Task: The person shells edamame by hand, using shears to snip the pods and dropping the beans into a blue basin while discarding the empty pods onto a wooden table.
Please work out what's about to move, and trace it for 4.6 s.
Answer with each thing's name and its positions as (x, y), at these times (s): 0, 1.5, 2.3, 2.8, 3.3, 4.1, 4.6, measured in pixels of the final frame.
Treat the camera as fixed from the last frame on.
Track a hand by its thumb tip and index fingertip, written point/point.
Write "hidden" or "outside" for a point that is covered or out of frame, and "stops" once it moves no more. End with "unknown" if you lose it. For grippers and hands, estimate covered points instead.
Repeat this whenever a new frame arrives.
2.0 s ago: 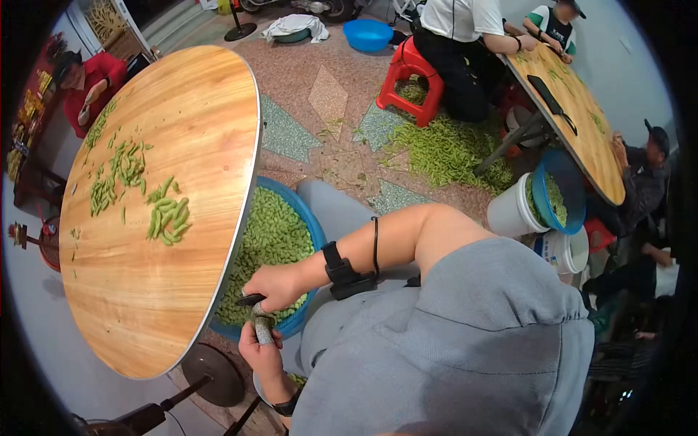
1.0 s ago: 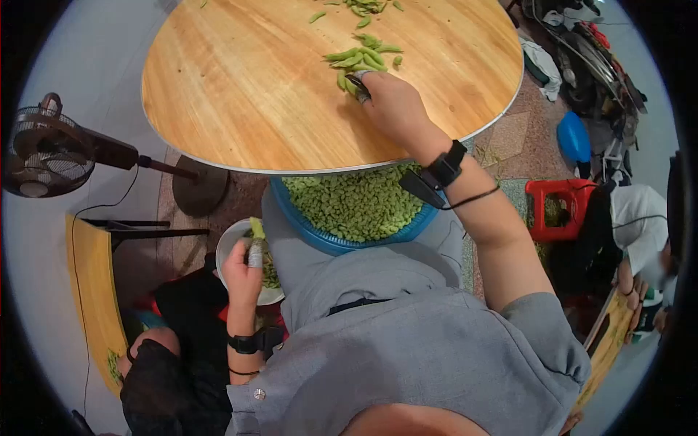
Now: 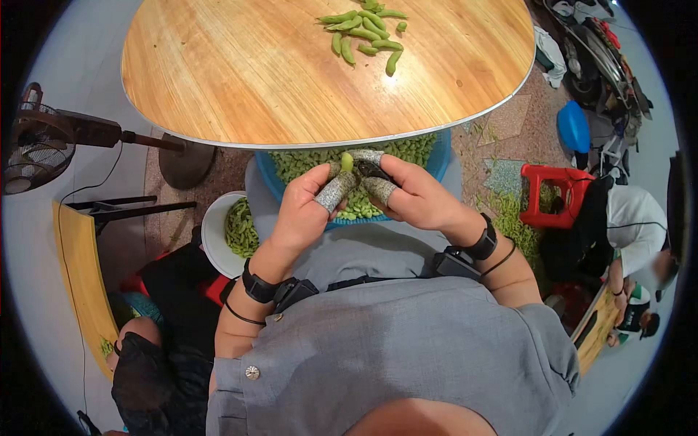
small black cutting tool: (371, 170) (370, 184) (368, 174) (353, 173) hidden hidden (397, 59)
green edamame pod: (347, 165) (357, 197) (346, 192) (343, 194) (275, 201) (262, 213) (249, 232)
left hand: (343, 183)/(350, 185) (347, 218)/(356, 219) (341, 210)/(347, 210) (331, 206)/(337, 199) (268, 229)/(274, 219) (260, 234)/(262, 225) (252, 238)/(242, 231)
right hand: (380, 190)/(360, 177) (371, 201)/(368, 186) (356, 191)/(356, 192) (366, 192)/(369, 179) (340, 217)/(293, 223) (313, 314)/(302, 297) (389, 71)/(402, 63)

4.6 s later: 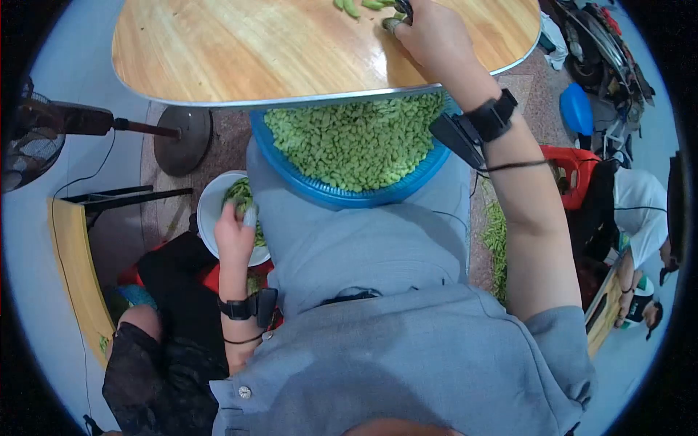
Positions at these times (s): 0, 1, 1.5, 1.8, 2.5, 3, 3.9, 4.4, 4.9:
small black cutting tool: (405, 9) (366, 164) (362, 168) (356, 163) (361, 164) (369, 142) (383, 127) (395, 123) (386, 127)
curved green edamame pod: (389, 23) (339, 154) (334, 155) (334, 158) (336, 157) (341, 161) (359, 151) (370, 144) (355, 147)
left hand: (248, 213)/(237, 207) (332, 172)/(337, 173) (330, 173)/(334, 169) (328, 175)/(326, 164) (333, 171)/(325, 171) (333, 177)/(341, 182) (353, 160)/(363, 154) (365, 150)/(368, 145) (348, 141)/(353, 144)
right hand: (397, 20)/(410, 14) (374, 183)/(345, 161) (365, 184)/(338, 161) (359, 179)/(336, 160) (366, 182)/(342, 160) (360, 152)/(355, 156) (372, 134)/(373, 141) (385, 132)/(380, 134) (369, 135)/(366, 132)

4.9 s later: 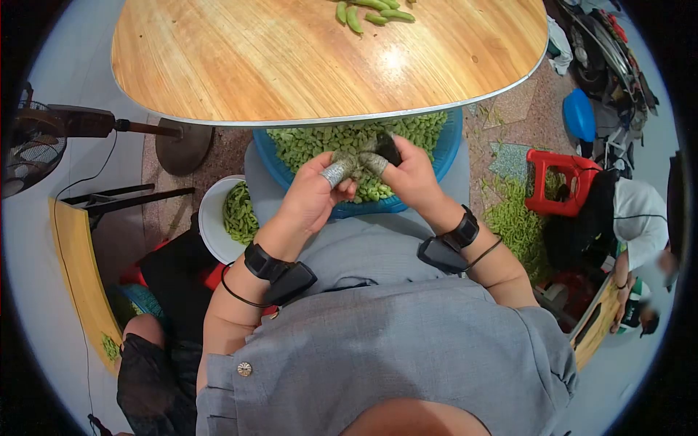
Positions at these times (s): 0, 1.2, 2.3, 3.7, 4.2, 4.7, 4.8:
curved green edamame pod: (356, 166) (356, 171) (361, 176) (364, 173) (361, 174) (349, 173) (340, 175)
left hand: (349, 163)/(354, 165) (355, 161)/(362, 167) (354, 164)/(366, 170) (359, 183)/(359, 182) (355, 178)/(362, 178) (349, 162)/(352, 167) (342, 159)/(346, 165)
right hand: (370, 157)/(367, 152) (370, 153)/(363, 156) (373, 176)/(367, 163) (376, 174)/(371, 164) (369, 175)/(373, 165) (384, 158)/(381, 164) (390, 156)/(388, 161)

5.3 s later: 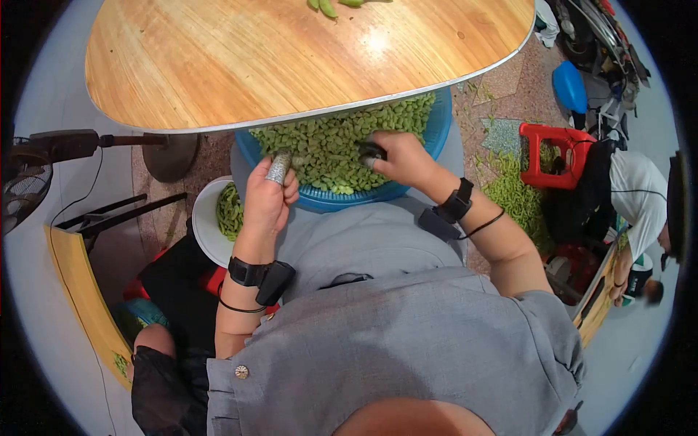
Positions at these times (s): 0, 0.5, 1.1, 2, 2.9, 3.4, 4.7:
small black cutting tool: (372, 152) (352, 152) (375, 150) (295, 122) (405, 130) (378, 113) (375, 146)
green edamame pod: outside outside outside outside (352, 120) (347, 119) (348, 142)
left hand: (285, 157)/(288, 160) (285, 173)/(299, 181) (232, 192)/(233, 180) (223, 232)/(218, 225) (351, 151)/(365, 140) (342, 144)/(354, 139) (340, 157)/(341, 158)
right hand: (371, 161)/(373, 151) (353, 170)/(352, 161) (364, 166)/(360, 168) (308, 148)/(306, 130) (388, 140)/(377, 121) (383, 134)/(363, 128) (385, 160)/(355, 143)

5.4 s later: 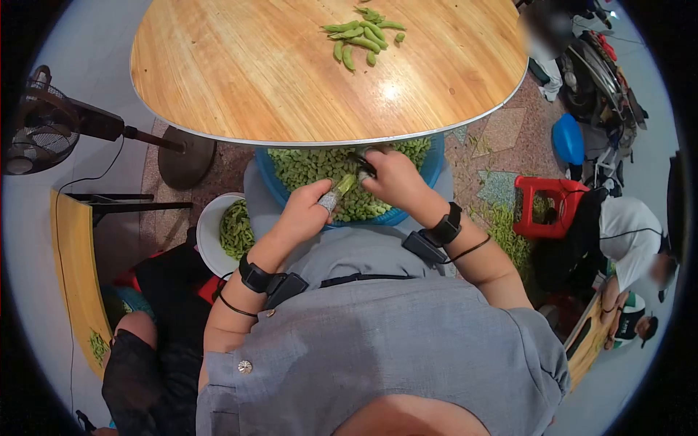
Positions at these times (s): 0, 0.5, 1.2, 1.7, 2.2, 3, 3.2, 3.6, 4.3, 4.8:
small black cutting tool: (363, 165) (367, 167) (380, 165) (379, 167) (385, 60) (381, 162) (360, 175) (361, 176) (356, 181) (372, 170)
green edamame pod: (346, 183) (348, 177) (352, 170) (354, 172) hidden hidden hidden hidden hidden hidden
short edamame pod: (371, 58) (371, 58) (371, 58) (371, 58) (373, 58) (355, 173) (336, 164) (342, 172) (334, 165) (350, 184)
left hand: (329, 200)/(334, 203) (332, 183)/(334, 180) (331, 175)/(338, 165) (349, 177)/(356, 166) (231, 208)/(226, 196) (349, 186)/(356, 192) (330, 178)/(338, 178) (331, 179)/(333, 177) (326, 182)/(326, 173) (346, 189)/(352, 187)
right hand: (364, 180)/(370, 167) (362, 184)/(365, 182) (368, 174)/(369, 175) (370, 176)/(368, 176) (380, 71)/(388, 66) (376, 189)/(365, 171) (369, 193)/(351, 171) (366, 194)/(341, 173) (358, 192)/(343, 180) (362, 183)/(365, 174)

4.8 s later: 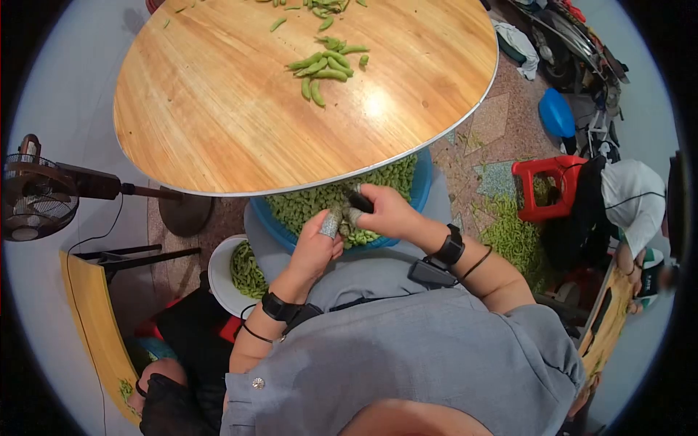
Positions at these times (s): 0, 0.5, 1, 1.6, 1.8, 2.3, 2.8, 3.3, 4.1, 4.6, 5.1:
small black cutting tool: (359, 201) (380, 53) (353, 151) (353, 200) (351, 207) (344, 202) (340, 202) (344, 211) (339, 195) (344, 206) (347, 190)
tiny edamame pod: (363, 61) (363, 61) (331, 173) (317, 203) (323, 205) (328, 203) (316, 198) (322, 211) (321, 194) (323, 206) (332, 209)
left hand: (337, 223)/(342, 220) (241, 264)/(228, 261) (314, 209)/(324, 201) (321, 216)/(323, 203) (322, 219)/(322, 209) (318, 225)/(315, 217) (312, 210)/(319, 202) (320, 224)/(320, 214) (322, 205)/(329, 203) (307, 208)/(326, 223) (330, 219)/(333, 224)
right hand: (351, 216)/(353, 206) (372, 66)/(383, 67) (338, 168)/(333, 158) (362, 217)/(350, 211) (359, 224)/(343, 210) (351, 218)/(328, 203) (348, 216)/(331, 215) (357, 224)/(334, 218) (338, 208)/(324, 205) (351, 216)/(329, 210) (337, 204)/(332, 207)

